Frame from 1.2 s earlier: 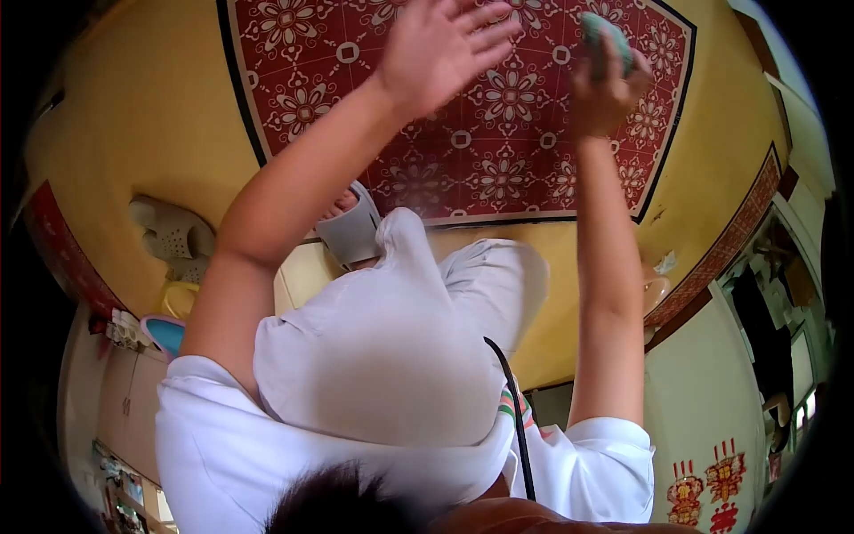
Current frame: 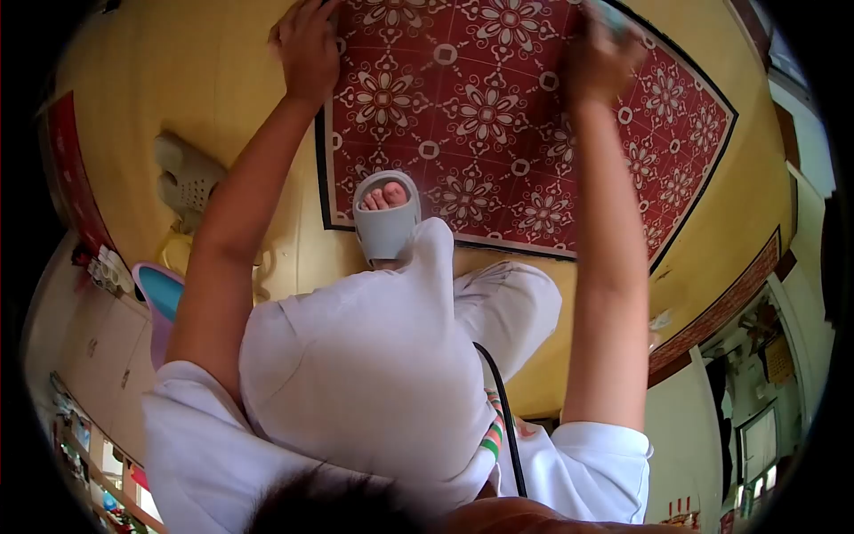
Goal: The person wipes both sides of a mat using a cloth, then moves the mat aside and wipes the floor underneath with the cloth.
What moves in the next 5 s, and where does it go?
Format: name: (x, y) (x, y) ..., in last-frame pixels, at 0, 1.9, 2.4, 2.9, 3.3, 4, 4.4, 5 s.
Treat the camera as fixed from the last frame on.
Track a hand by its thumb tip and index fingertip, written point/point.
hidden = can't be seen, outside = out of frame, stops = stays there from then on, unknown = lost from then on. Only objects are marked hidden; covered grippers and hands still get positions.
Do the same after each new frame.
light green cloth: (608, 19) outside (693, 61) (649, 33) (645, 46) (671, 33) (718, 79) (740, 149)
left hand: (331, 22)/outside (331, 20)/outside (333, 19)/outside outside (608, 14)/(628, 1) (612, 39)/(635, 8) (612, 29)/(634, 6) (616, 23)/(640, 11)
right hand: (588, 30)/(590, 4) (571, 19)/outside (675, 68)/(681, 44) (651, 60)/(645, 32) (650, 75)/(642, 41) (669, 51)/(663, 23) (706, 90)/(712, 62) (728, 156)/(736, 137)

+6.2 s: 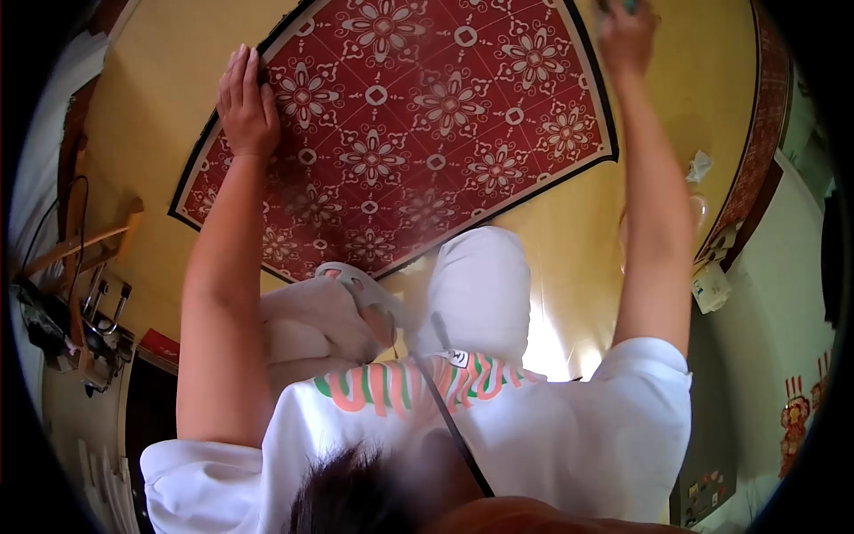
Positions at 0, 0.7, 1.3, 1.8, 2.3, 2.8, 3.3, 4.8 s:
light green cloth: (622, 5) (652, 24) hidden hidden (488, 69) (418, 188) (404, 86) outside
right hand: (596, 3)/outside (616, 14)/(616, 1) (585, 21)/(574, 11) outside (488, 96)/(468, 81) (432, 203)/(408, 193) (405, 107)/(374, 99) (354, 13)/(315, 11)

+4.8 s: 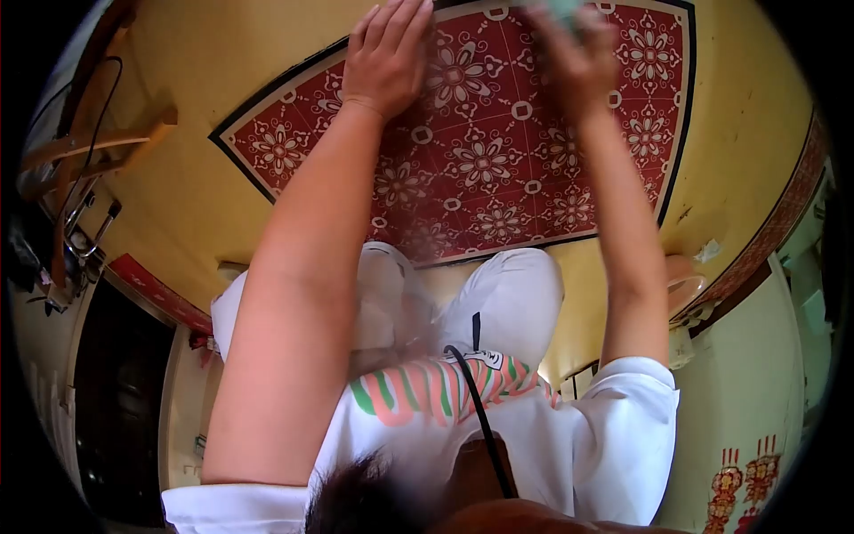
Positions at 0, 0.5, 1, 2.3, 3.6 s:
light green cloth: (560, 12) (507, 33) (481, 80) (581, 110) (611, 182)
left hand: (420, 41)/outside (420, 39)/outside (420, 38)/outside (430, 41)/(441, 3) (437, 46)/(449, 10)
right hand: (560, 36)/(536, 13) (516, 52)/(492, 31) (515, 100)/(500, 79) (584, 137)/(577, 122) (648, 190)/(661, 179)

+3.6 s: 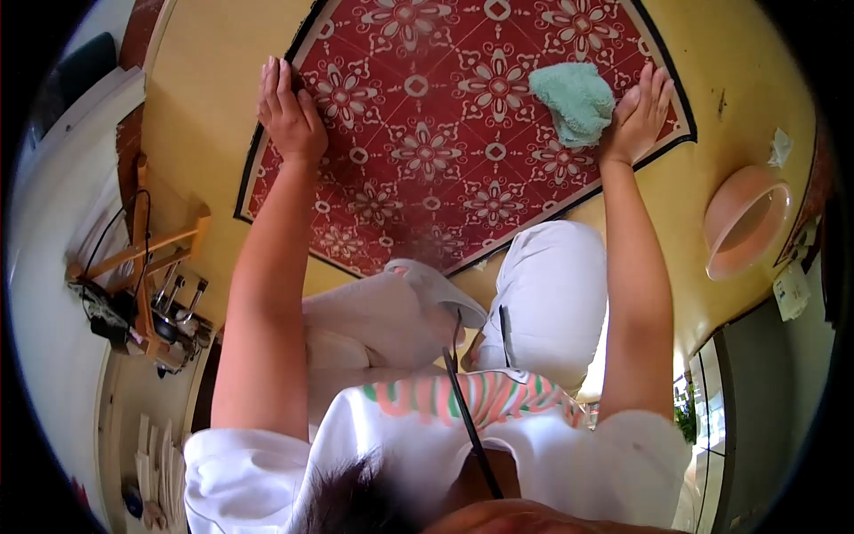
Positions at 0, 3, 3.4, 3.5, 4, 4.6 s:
left hand: (302, 89)/(288, 60) outside (669, 18)/(700, 10) (646, 51)/(670, 58) (596, 58)/(630, 78) (670, 27)/(697, 13)

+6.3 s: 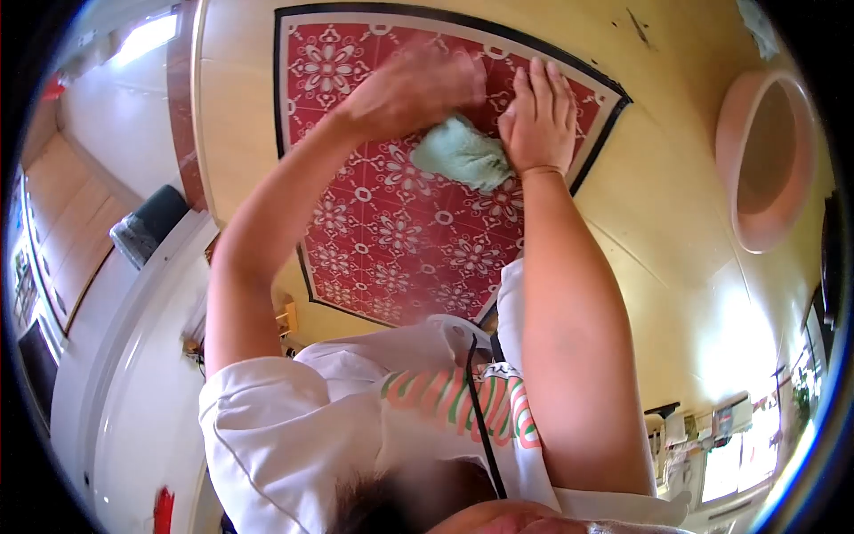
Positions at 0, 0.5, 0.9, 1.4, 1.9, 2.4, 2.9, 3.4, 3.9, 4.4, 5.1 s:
left hand: (439, 93)/(465, 65) (334, 31)/(348, 2) (263, 8)/outside (359, 40)/(358, 5) (385, 55)/(413, 27) (292, 26)/(286, 4) (239, 24)/(208, 19) (247, 50)/(239, 37) (271, 35)/(262, 15) (251, 71)/(226, 78) (322, 122)/(280, 131)
right hand: (511, 103)/(519, 70) (513, 103)/(519, 71) (513, 103)/(519, 70) (513, 104)/(519, 70) (513, 105)/(520, 70) (513, 105)/(520, 70) (516, 102)/(519, 69) (514, 100)/(518, 69) (516, 102)/(518, 72) (514, 97)/(516, 69) (428, 72)/(423, 41)

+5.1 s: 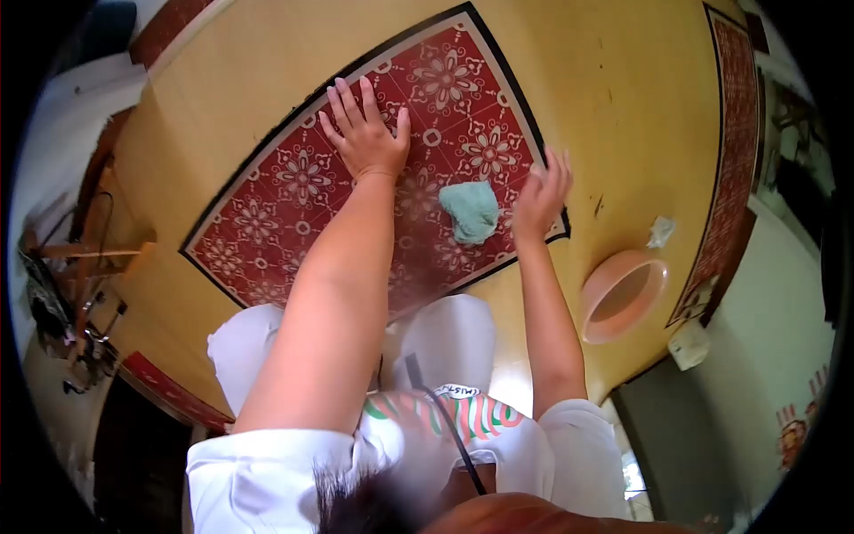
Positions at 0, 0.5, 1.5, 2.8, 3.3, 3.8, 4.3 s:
light green cloth: (470, 211) (470, 211) (470, 211) (470, 211) (580, 226) (536, 332) (540, 282)
left hand: (403, 108)/(364, 78) (400, 110)/(360, 81) (404, 109)/(365, 80) (405, 109)/(367, 80) (409, 114)/(370, 81) (307, 249)/(318, 229) (265, 326)/(261, 320)
right hand: (526, 166)/(536, 147) (505, 8)/outside (497, 180)/(494, 147) (459, 222)/(478, 193) (599, 233)/(602, 207) (561, 354)/(548, 320) (548, 288)/(535, 264)

